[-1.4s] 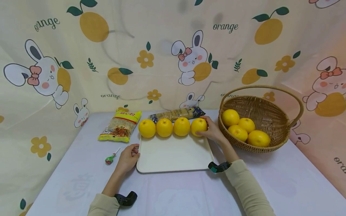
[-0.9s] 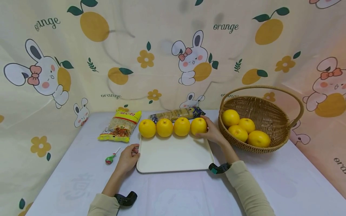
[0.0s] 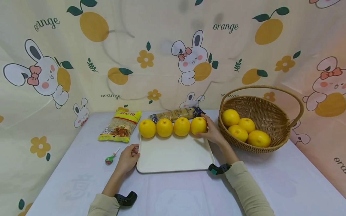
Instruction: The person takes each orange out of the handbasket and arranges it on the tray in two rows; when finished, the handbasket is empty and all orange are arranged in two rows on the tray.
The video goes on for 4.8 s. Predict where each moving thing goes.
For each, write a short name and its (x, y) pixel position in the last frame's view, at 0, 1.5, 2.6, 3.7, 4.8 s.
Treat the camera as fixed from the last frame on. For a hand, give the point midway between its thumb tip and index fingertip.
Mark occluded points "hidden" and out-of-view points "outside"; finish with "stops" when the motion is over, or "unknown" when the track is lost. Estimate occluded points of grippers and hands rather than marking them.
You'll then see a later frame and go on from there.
orange: (230, 118) (230, 118) (230, 118) (233, 116) (242, 107)
right hand: (202, 124) (236, 107) (238, 109) (238, 110) (246, 104)

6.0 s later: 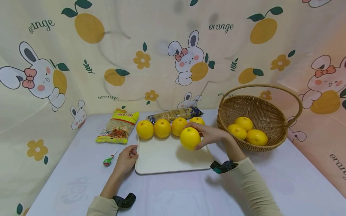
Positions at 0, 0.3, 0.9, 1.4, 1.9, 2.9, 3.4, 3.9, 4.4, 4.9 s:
orange: (190, 138) (172, 141) (150, 143) (146, 145) (147, 144) (144, 144) stops
right hand: (192, 139) (174, 141) (152, 143) (148, 145) (152, 144) (148, 143) (149, 143) (151, 142) (165, 136) (208, 126)

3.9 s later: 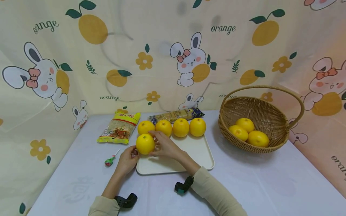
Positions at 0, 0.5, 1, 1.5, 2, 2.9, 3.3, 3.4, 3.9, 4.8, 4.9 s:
orange: (245, 125) (245, 125) (245, 125) (245, 125) (245, 125) (244, 124) (245, 125) (244, 124) (245, 115) (241, 114) (238, 116)
right hand: (152, 143) (167, 137) (209, 127) (241, 113) (245, 113) (245, 122) (245, 122) (246, 122) (246, 111) (244, 108) (241, 111)

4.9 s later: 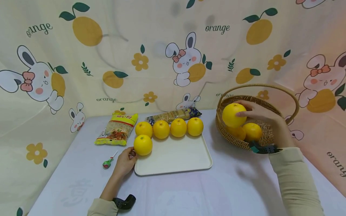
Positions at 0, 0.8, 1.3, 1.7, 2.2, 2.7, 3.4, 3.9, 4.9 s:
orange: (234, 115) (182, 142) (165, 142) (162, 144) stops
right hand: (237, 110) (185, 138) (168, 139) (165, 142) (165, 143) (165, 143) (179, 136) (225, 118) (257, 119)

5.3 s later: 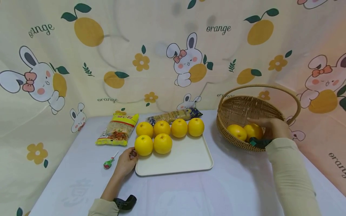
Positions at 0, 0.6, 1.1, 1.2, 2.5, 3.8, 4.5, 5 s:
orange: (253, 131) (253, 132) (253, 125) (254, 124) hidden (222, 122) (188, 139) (181, 143)
right hand: (257, 126) (257, 126) (255, 117) (255, 116) unknown

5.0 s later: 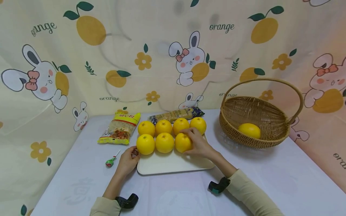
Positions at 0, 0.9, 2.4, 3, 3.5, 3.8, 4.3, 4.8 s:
orange: (249, 131) (249, 131) (249, 131) (249, 131) (249, 131) (248, 132) (252, 128) (253, 119)
right hand: (185, 142) (187, 142) (241, 111) (250, 111) (248, 122) (249, 127) (250, 123) (251, 115)

